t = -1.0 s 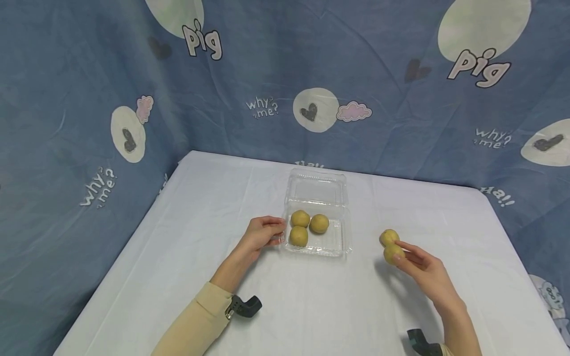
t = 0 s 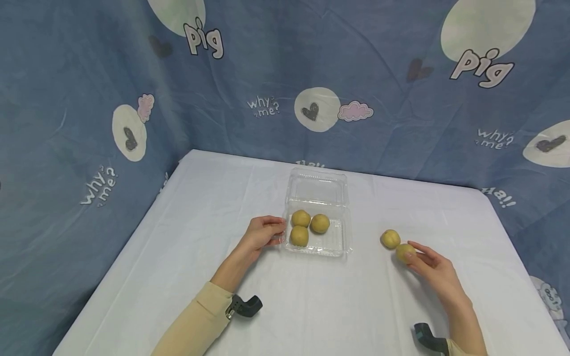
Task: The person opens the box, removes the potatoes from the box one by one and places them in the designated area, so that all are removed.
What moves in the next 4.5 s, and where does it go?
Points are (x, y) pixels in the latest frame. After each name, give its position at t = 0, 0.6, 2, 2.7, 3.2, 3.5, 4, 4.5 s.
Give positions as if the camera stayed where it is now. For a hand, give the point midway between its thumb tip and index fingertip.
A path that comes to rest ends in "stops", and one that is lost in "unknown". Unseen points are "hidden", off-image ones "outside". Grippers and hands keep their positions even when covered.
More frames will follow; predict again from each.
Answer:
yellow potato: (405, 254) (409, 250) (412, 245) (418, 244) stops
right hand: (397, 247) (401, 244) (408, 237) (418, 244) (398, 256) (379, 254) (354, 241) (339, 230)

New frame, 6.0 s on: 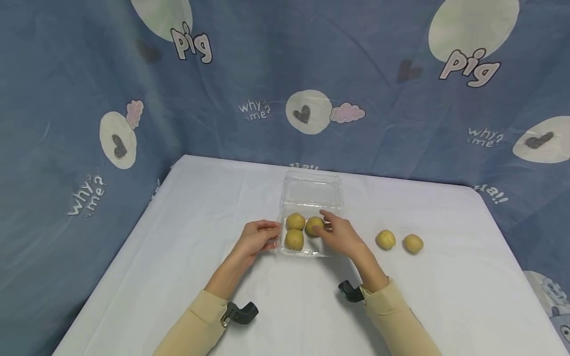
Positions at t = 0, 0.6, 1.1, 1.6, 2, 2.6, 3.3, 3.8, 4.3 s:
yellow potato: (314, 226) (314, 227) (312, 231) (311, 231) (310, 231) (315, 229) (316, 227) (318, 230) (325, 230)
right hand: (308, 219) (306, 220) (303, 225) (300, 225) (299, 226) (304, 224) (308, 223) (309, 225) (317, 226)

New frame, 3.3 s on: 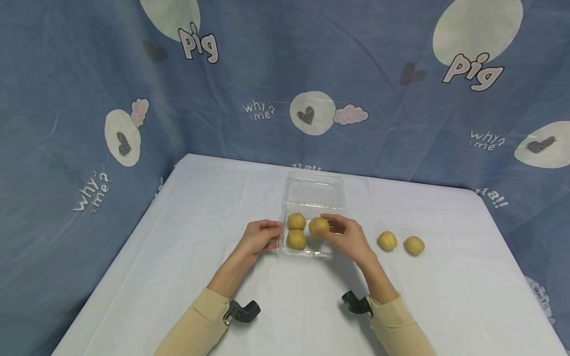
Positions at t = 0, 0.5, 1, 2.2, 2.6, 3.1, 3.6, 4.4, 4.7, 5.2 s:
yellow potato: (319, 227) (321, 230) (328, 231) (341, 235) (345, 237) (351, 240) (356, 242) (365, 248) (369, 250) (373, 252)
right hand: (311, 223) (312, 226) (319, 226) (332, 230) (336, 233) (343, 235) (349, 238) (358, 243) (361, 245) (365, 248)

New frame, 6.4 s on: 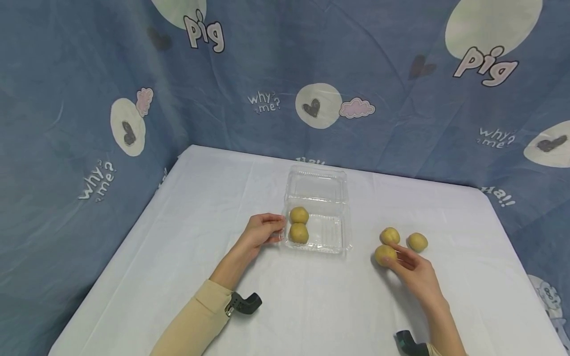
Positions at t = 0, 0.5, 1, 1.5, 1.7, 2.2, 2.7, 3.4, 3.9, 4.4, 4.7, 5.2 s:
yellow potato: (386, 256) (390, 256) (395, 255) (395, 254) (397, 254) (404, 253) stops
right hand: (378, 249) (383, 250) (388, 249) (388, 248) (391, 247) (398, 247) (400, 246) (404, 249) (409, 254) (405, 263) (393, 265) (373, 261)

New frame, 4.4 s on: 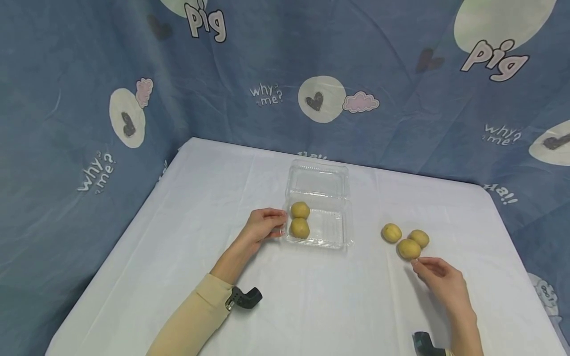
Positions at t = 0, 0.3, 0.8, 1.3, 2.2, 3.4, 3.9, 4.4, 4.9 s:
right hand: (406, 260) (394, 262) (374, 257) (367, 250) (353, 239) (337, 231) (326, 229) (314, 226) (305, 225)

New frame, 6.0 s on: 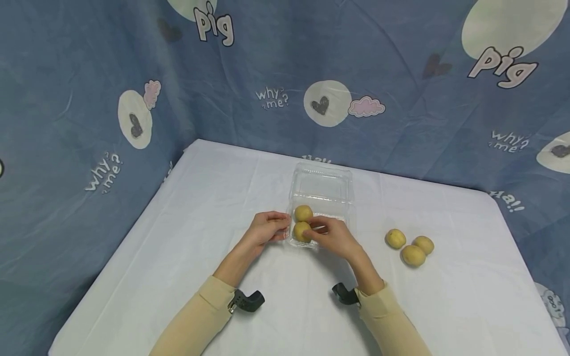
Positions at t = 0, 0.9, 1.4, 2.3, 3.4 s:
yellow potato: (302, 232) (301, 233) (303, 233) (311, 233) (324, 237)
right hand: (297, 227) (290, 228) (292, 229) (300, 229) (313, 234)

